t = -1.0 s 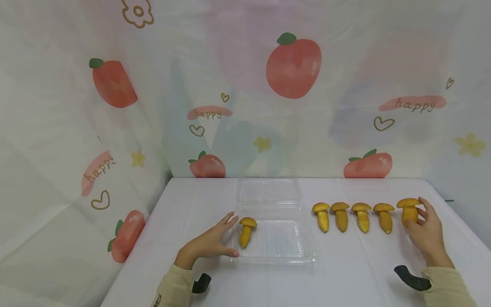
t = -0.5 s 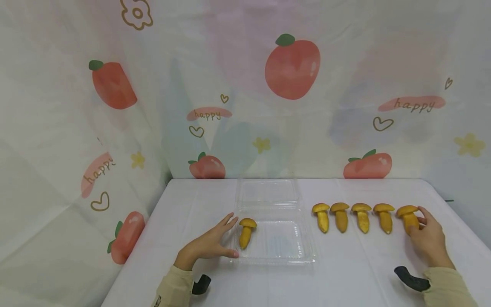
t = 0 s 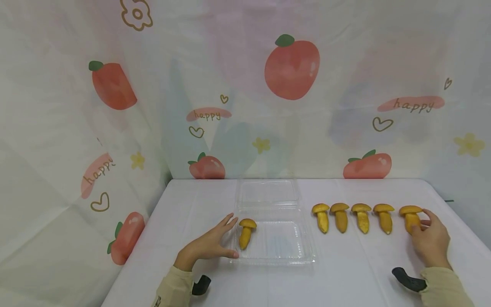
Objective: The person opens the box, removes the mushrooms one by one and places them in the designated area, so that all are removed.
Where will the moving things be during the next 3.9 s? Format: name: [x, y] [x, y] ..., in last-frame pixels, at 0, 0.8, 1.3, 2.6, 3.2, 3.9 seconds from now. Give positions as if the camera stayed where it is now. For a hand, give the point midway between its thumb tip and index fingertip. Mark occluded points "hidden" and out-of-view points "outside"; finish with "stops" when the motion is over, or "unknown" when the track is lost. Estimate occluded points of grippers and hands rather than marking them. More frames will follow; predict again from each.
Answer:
right hand: [429, 216] [428, 213] [431, 209] [364, 196] [337, 203] [307, 216]

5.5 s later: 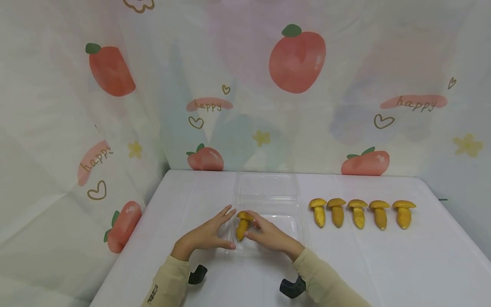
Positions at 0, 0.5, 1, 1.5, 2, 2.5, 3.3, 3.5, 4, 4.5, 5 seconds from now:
yellow mushroom: [243, 225] [244, 224] [245, 222] [243, 221] [250, 219] [261, 216] [287, 213] [293, 212] [315, 206] [334, 201] [346, 200]
right hand: [253, 221] [248, 221] [249, 223] [247, 222] [255, 220] [269, 218] [295, 210] [301, 209] [323, 203] [341, 199] [352, 197]

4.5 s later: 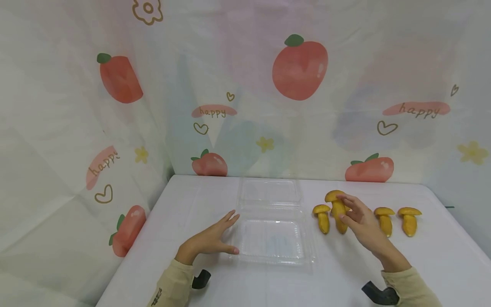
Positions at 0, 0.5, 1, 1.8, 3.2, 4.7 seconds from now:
yellow mushroom: [338, 206] [349, 205] [365, 203] [391, 204] [438, 213] [433, 221]
right hand: [344, 204] [356, 202] [371, 200] [396, 198] [446, 210] [447, 225]

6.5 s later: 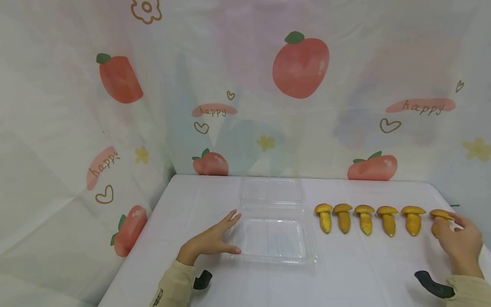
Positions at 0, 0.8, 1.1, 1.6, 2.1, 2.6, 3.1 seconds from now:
right hand: [455, 218] [425, 197] [412, 195] [390, 195] [371, 198] [355, 204] unknown

